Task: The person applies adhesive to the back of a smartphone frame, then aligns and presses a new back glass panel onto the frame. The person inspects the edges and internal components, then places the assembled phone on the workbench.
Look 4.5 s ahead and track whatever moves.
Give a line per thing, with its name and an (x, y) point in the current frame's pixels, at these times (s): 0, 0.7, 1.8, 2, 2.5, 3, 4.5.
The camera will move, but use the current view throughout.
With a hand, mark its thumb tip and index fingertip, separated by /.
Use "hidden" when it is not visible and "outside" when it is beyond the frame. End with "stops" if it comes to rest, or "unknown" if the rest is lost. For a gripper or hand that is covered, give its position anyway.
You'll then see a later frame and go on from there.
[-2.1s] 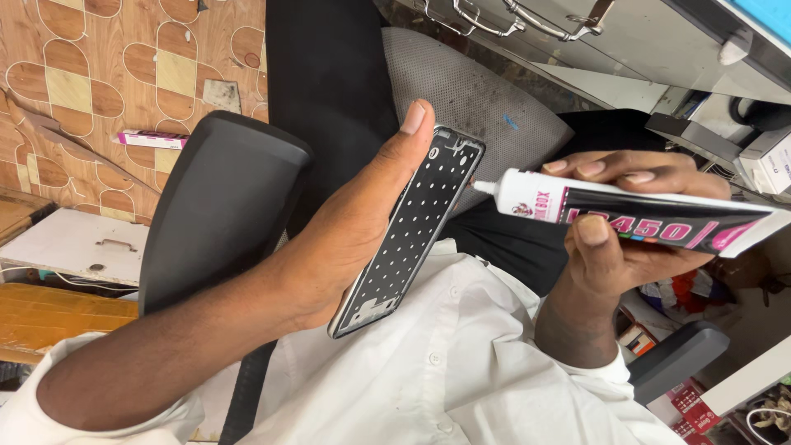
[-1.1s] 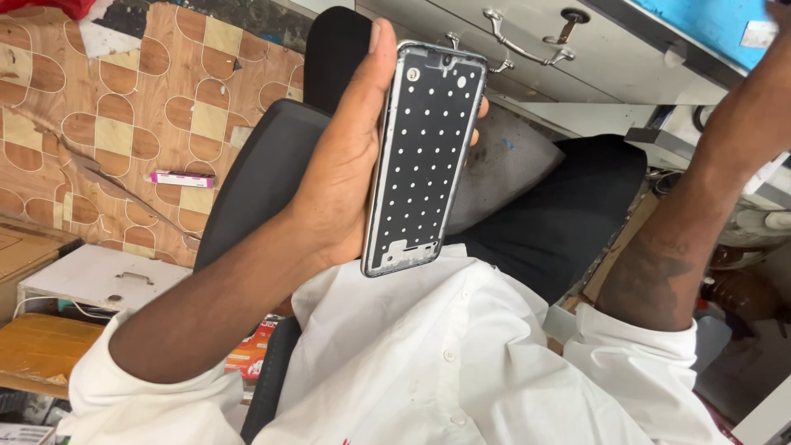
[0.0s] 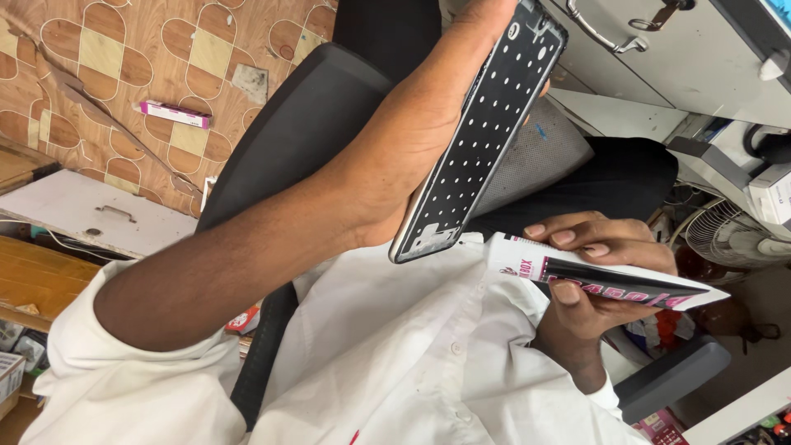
smartphone frame with black dotted panel: (482, 130) (480, 134) (478, 138) (478, 138) (476, 140) stops
left hand: outside/(551, 77) outside/(559, 60) outside (489, 2)/outside outside (490, 1)/outside (494, 21)/outside

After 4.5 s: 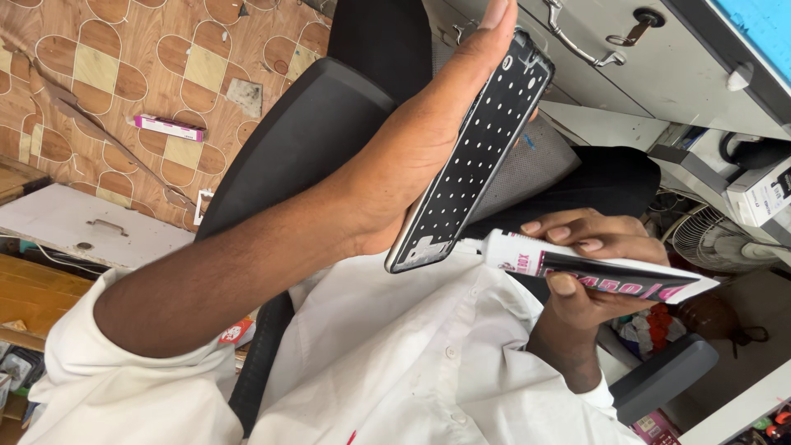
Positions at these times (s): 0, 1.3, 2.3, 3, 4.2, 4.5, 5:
smartphone frame with black dotted panel: (471, 152) (476, 158) (482, 168) (490, 171) (488, 173) (489, 175) (487, 180)
black, pink and white adhesive tube: (595, 271) (606, 261) (613, 260) (617, 261) stops
left hand: (485, 37)/outside (504, 7)/(551, 86) (510, 18)/(541, 120) (518, 20)/(544, 134) (504, 38)/(542, 131) (509, 36)/(548, 136) (507, 43)/(546, 134)
right hand: (560, 267)/(601, 241) (576, 262)/(617, 235) (585, 259)/(624, 234) (587, 260)/(625, 235) stops

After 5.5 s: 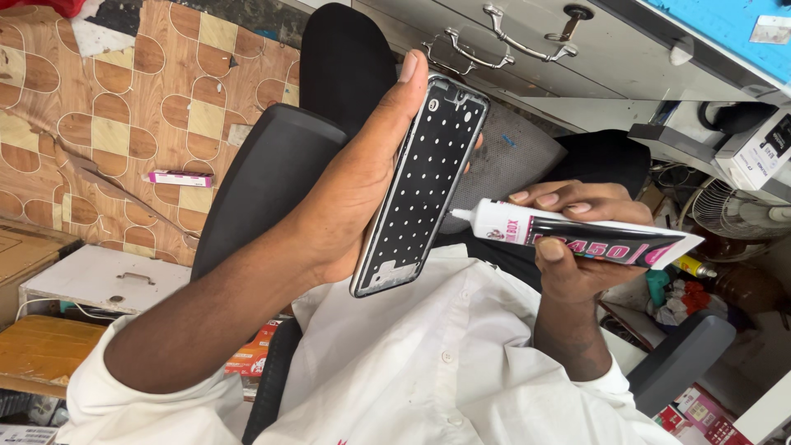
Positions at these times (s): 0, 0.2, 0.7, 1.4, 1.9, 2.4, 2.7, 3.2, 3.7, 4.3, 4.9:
smartphone frame with black dotted panel: (420, 185) (421, 187) (422, 189) (420, 194) (419, 194) (420, 197) (420, 198) (421, 201) stops
black, pink and white adhesive tube: (580, 236) (582, 236) (582, 236) (586, 233) (591, 227) (594, 225) (596, 225) (596, 223) (603, 218) (606, 217) (611, 213)
left hand: (408, 61)/(472, 139) (409, 64)/(471, 141) (410, 69)/(471, 147) (410, 78)/(471, 151) (411, 77)/(471, 155) (416, 78)/(475, 154) (414, 82)/(475, 154) (416, 85)/(476, 161) (418, 87)/(479, 160) stops
right hand: (552, 238)/(584, 207) (555, 237)/(585, 206) (554, 236)/(585, 207) (557, 232)/(591, 204) (559, 229)/(594, 202) (564, 227)/(600, 200) (566, 225)/(603, 198) (569, 222)/(607, 196) (573, 218)/(610, 193) (576, 210)/(615, 188) (579, 206)/(622, 186)

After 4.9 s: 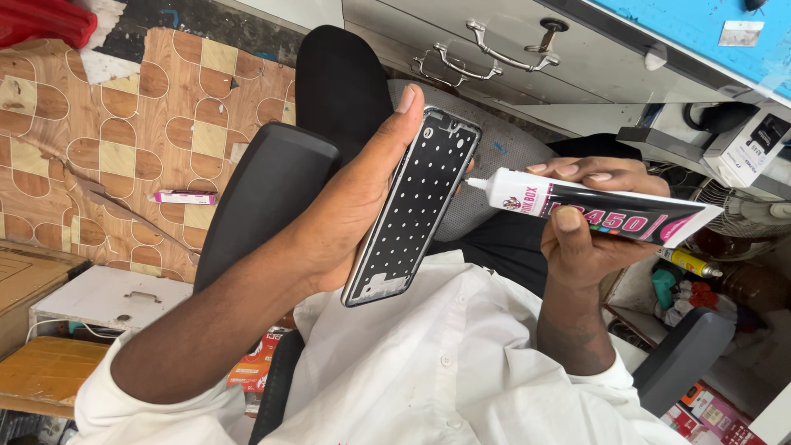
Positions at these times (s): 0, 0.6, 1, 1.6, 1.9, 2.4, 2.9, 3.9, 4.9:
smartphone frame with black dotted panel: (413, 206) (415, 206) (415, 207) (417, 207) (420, 214) (442, 232) (453, 247) (459, 276) (441, 247)
black, pink and white adhesive tube: (596, 208) (599, 203) (601, 200) (620, 194) (772, 140) outside outside outside outside
left hand: (405, 98)/(464, 165) (406, 102)/(466, 158) (412, 97)/(477, 149) (411, 101)/(468, 154) (408, 103)/(467, 165) (425, 101)/(503, 175) (433, 103)/(527, 181) (406, 135)/(542, 202) (374, 98)/(509, 162)
right hand: (566, 203)/(607, 182) (569, 198)/(611, 177) (573, 197)/(614, 175) (600, 188)/(640, 166) (772, 141)/outside outside outside (652, 129)/(641, 122) outside

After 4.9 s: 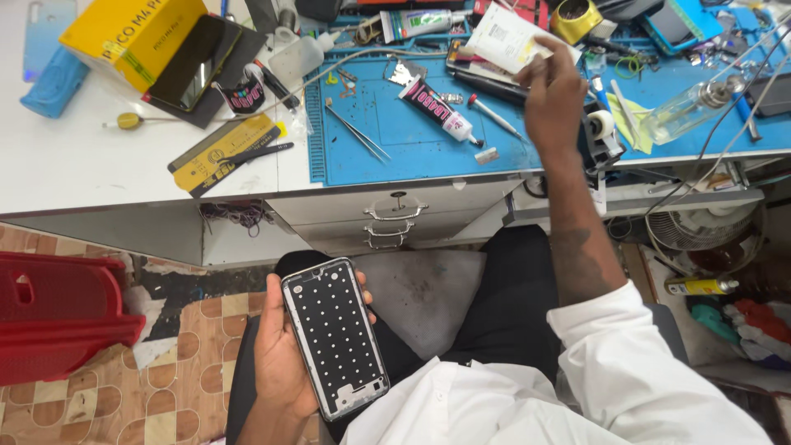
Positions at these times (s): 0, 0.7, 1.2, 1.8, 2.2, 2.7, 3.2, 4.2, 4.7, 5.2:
smartphone frame with black dotted panel: (336, 337) (329, 332) (334, 324) (321, 334) (321, 351) outside (398, 374) (441, 291) (441, 271) (428, 263)
green-backed replacement phone panel: hidden outside outside outside (501, 267) outside (531, 412) (528, 154) (523, 97) hidden
white packet with yellow print: (513, 42) (508, 47) (542, 61) (542, 61) (542, 61) (542, 61) hidden hidden hidden hidden
left hand: (267, 278)/(351, 275) (261, 274)/(343, 268) (263, 269)/(343, 261) (240, 279)/(330, 268) (220, 314)/(315, 287) (221, 441)/(317, 409) (352, 328)/(398, 337) (460, 258)/(431, 247) (484, 281)/(429, 242) (466, 263)/(411, 234)
right hand: (532, 58)/(530, 46) (496, 29)/(509, 16) outside outside (553, 242)/(493, 228) outside/(541, 425) (568, 399)/(513, 351) (547, 155)/(527, 145) (504, 80)/(509, 84) (525, 99)/(525, 103)

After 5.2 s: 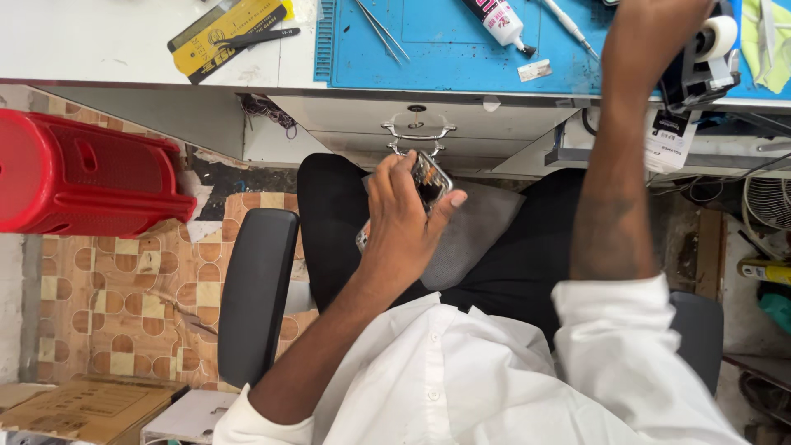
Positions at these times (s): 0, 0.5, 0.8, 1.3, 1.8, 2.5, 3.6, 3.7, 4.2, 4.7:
smartphone frame with black dotted panel: (420, 192) (389, 206) (419, 191) (420, 186) (439, 149) (425, 150) (348, 184) (339, 182) (312, 195) (292, 224)
green-backed replacement phone panel: hidden hidden hidden hidden hidden hidden hidden outside outside (588, 64)
left hand: (464, 200)/(410, 153) (382, 100)/(385, 117) (394, 86)/(388, 139) (393, 86)/(388, 140) (460, 158)/(392, 119) (466, 170)/(394, 119) (309, 190)/(353, 137) (296, 190)/(342, 133) (259, 195)/(315, 145) (233, 227)/(287, 167)
right hand: outside (430, 222)/(448, 171) (396, 221)/(427, 176) (414, 201)/(426, 179) (439, 184)/(447, 172) (429, 191)/(433, 174) unknown

